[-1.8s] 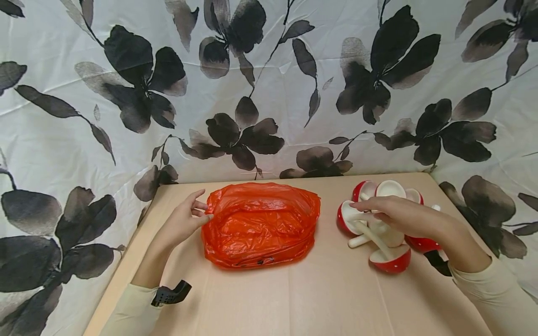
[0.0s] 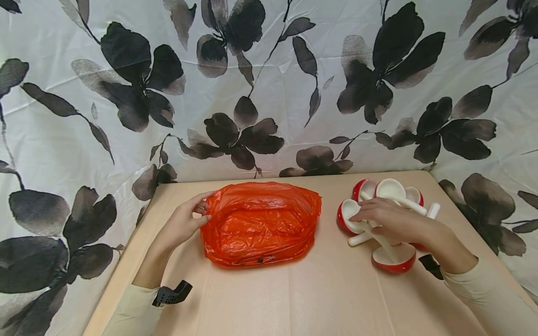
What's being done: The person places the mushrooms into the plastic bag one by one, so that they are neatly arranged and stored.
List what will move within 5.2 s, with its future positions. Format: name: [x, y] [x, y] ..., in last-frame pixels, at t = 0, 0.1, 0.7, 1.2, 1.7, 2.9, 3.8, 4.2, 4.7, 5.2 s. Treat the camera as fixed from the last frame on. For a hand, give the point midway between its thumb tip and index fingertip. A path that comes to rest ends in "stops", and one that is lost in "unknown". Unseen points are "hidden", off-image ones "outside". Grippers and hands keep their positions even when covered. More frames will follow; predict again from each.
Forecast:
red-capped toy mushroom with white stem: [391, 253] [394, 254] [384, 258] [373, 255] [371, 257] [384, 258] [375, 250] [367, 237] [341, 213] [330, 198]
red-capped toy mushroom with white stem: [352, 218] [352, 218] [352, 218] [351, 221] [349, 223] [337, 232] stops
right hand: [363, 230] [364, 230] [362, 235] [360, 234] [358, 241] [399, 258] [393, 246] [380, 230] [361, 216] [346, 204]

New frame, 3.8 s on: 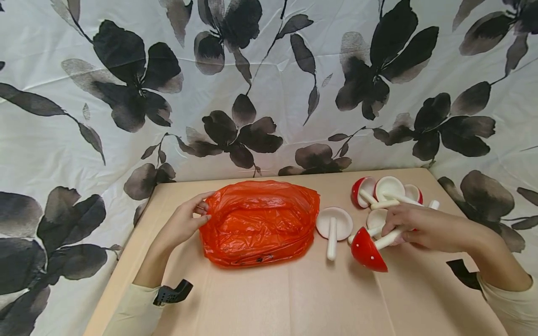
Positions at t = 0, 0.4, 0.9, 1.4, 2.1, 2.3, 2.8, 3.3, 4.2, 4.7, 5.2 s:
red-capped toy mushroom with white stem: [374, 247] [366, 234] [340, 210] [329, 195] [321, 186] [319, 190] [305, 190] [284, 197] [250, 206] [239, 209] [233, 222]
right hand: [392, 243] [379, 227] [360, 213] [344, 201] [332, 203] [326, 204] [311, 204] [293, 207] [259, 216] [247, 218] [244, 227]

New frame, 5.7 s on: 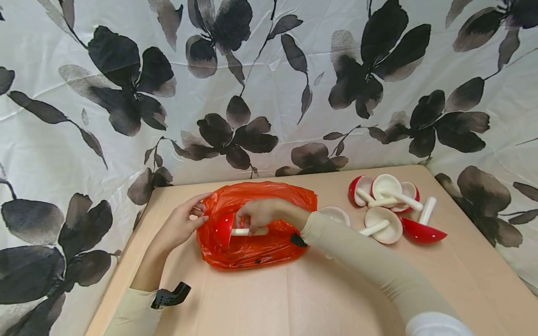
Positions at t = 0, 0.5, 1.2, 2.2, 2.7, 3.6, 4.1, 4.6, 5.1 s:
right hand: [242, 234] [242, 243] [242, 241] [240, 240] [254, 230] [288, 214] [313, 211] [331, 217] [336, 227]

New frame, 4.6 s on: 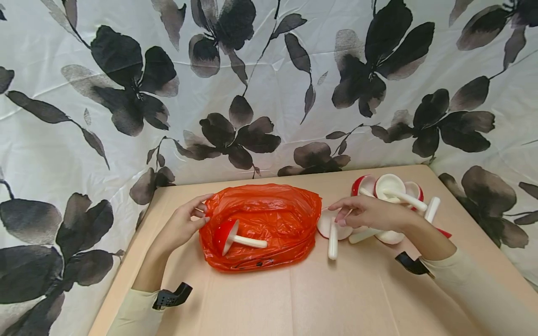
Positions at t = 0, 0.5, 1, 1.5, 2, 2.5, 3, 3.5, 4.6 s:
red-capped toy mushroom with white stem: [334, 229] [334, 229] [334, 229] [333, 226] [334, 223] [335, 223] [335, 220] [337, 213] [335, 191]
right hand: [335, 217] [341, 227] [336, 231] [332, 231] [333, 227] [333, 227] [334, 226] [335, 217] [337, 197]

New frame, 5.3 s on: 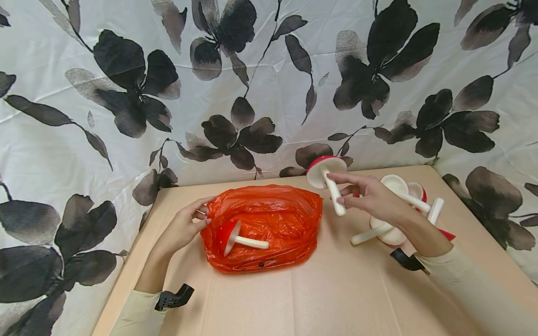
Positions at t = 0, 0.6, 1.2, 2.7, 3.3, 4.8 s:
red-capped toy mushroom with white stem: [329, 180] [315, 178] [300, 185] [266, 199] [258, 203] [243, 217]
right hand: [333, 189] [319, 188] [303, 194] [269, 209] [259, 212] [240, 225]

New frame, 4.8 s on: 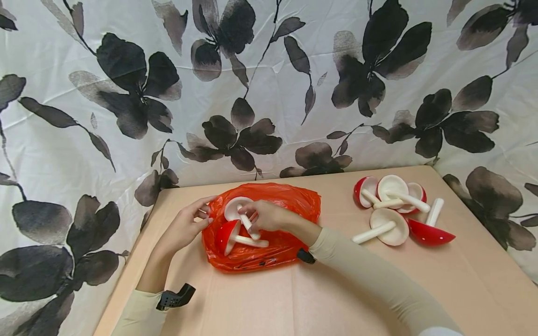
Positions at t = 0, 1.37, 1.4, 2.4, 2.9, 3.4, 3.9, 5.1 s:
right hand: [240, 224] [248, 229] [249, 228] [278, 223] [293, 220] [312, 211] [330, 206] [369, 191]

